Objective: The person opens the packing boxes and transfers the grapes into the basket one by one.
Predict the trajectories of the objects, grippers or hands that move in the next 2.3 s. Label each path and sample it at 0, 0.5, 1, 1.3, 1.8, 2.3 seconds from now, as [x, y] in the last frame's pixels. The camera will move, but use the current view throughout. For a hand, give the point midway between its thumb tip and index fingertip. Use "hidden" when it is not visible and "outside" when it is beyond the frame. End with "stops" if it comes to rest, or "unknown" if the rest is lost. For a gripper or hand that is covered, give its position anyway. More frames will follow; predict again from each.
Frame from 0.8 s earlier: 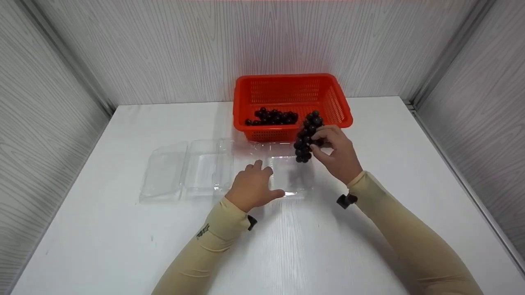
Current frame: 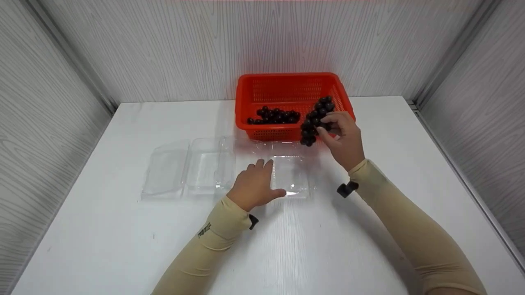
bunch of dark grapes: [317, 120] [315, 116] [314, 114] [312, 111] [306, 111] [305, 108]
right hand: [317, 122] [316, 115] [316, 108] [315, 104] [311, 103] [312, 101]

